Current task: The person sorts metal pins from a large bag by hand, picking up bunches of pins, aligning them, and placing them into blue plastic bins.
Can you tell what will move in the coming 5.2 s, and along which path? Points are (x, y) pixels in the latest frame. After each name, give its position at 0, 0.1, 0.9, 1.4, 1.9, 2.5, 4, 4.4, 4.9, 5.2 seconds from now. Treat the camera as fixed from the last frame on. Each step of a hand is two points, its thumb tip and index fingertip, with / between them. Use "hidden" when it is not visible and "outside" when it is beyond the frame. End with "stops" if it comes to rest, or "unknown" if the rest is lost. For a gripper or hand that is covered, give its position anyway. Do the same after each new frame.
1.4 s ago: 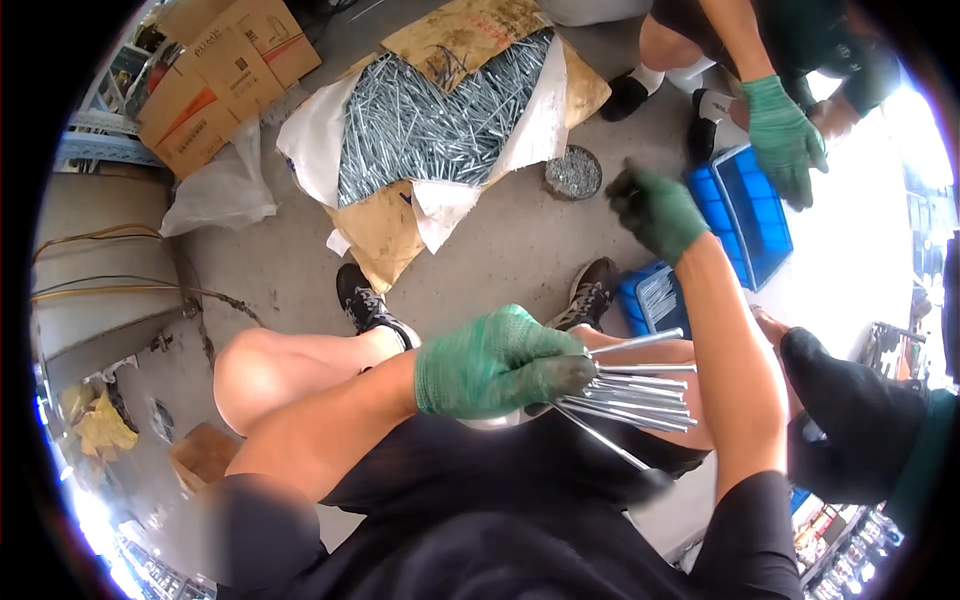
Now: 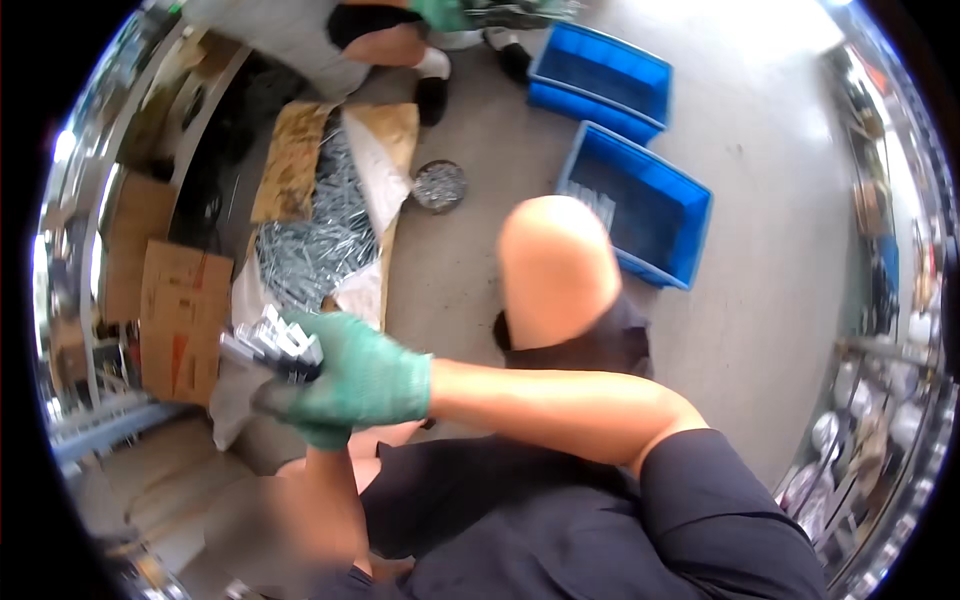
bunch of long metal pins: (282, 352) (285, 361) (390, 225) (361, 187) (357, 272) (479, 167) (491, 142) (488, 124) (442, 173) (409, 169)
single metal pin: hidden hidden hidden hidden (342, 450) (493, 470) hidden hidden hidden hidden
left hand: (263, 343)/(307, 298) (259, 342)/(307, 293) (249, 284)/(327, 190) (255, 253)/(301, 175) (349, 296)/(360, 256) (314, 268)/(320, 256) (387, 239)/(396, 245) (465, 234)/(475, 237) (406, 203)/(433, 180) (360, 222)/(374, 160)
right hand: (274, 387)/(278, 371) (275, 384)/(285, 369) (307, 240)/(299, 232) (332, 118)/(324, 169) (278, 253)/(298, 246) (506, 9)/(471, 54) (445, 140)/(467, 159) (442, 106)/(455, 142) (395, 143)/(420, 170) (353, 155)/(372, 154)

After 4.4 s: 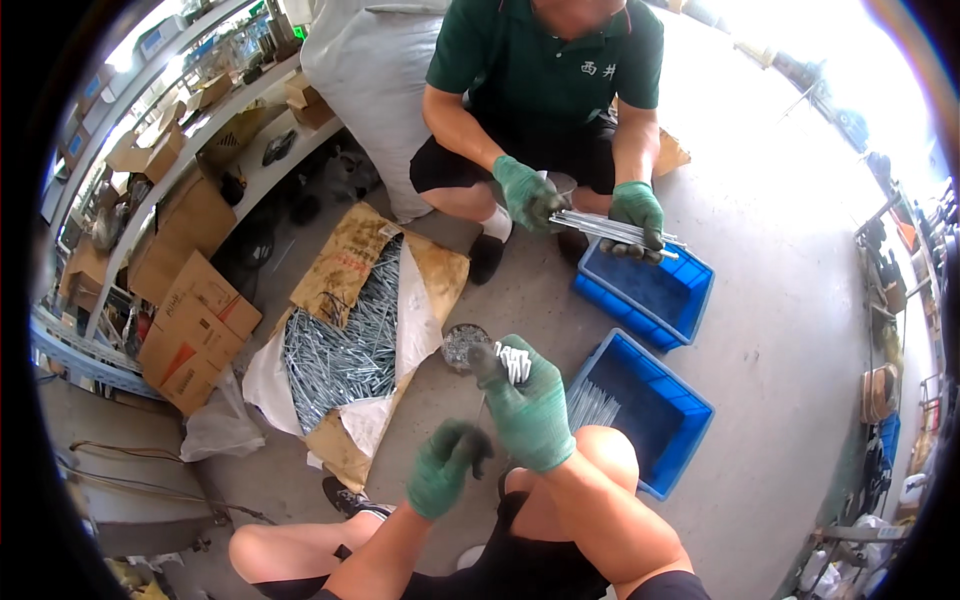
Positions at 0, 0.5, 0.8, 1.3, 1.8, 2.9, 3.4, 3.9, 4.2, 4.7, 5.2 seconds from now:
bunch of long metal pins: (510, 375) (464, 385) (438, 371) (484, 340) (459, 358) (609, 418) (600, 411) (601, 418) hidden hidden hidden
left hand: (468, 435)/(477, 437) (429, 387)/(457, 376) (385, 383)/(413, 342) (401, 352)/(440, 339) (429, 357)/(455, 349) (345, 411)/(349, 408) (374, 434)/(374, 423) (375, 442)/(376, 433) (375, 442)/(376, 435) (385, 444)/(385, 432) (416, 464)/(413, 452)
right hand: (476, 353)/(479, 376) (430, 364)/(445, 388) (393, 360)/(410, 358) (442, 312)/(448, 352) (408, 339)/(413, 361) (591, 426)/(597, 426) (578, 421)/(590, 424) (581, 434)/(580, 436) (598, 423)/(611, 425) (586, 427)/(604, 431) (476, 355)/(477, 345)

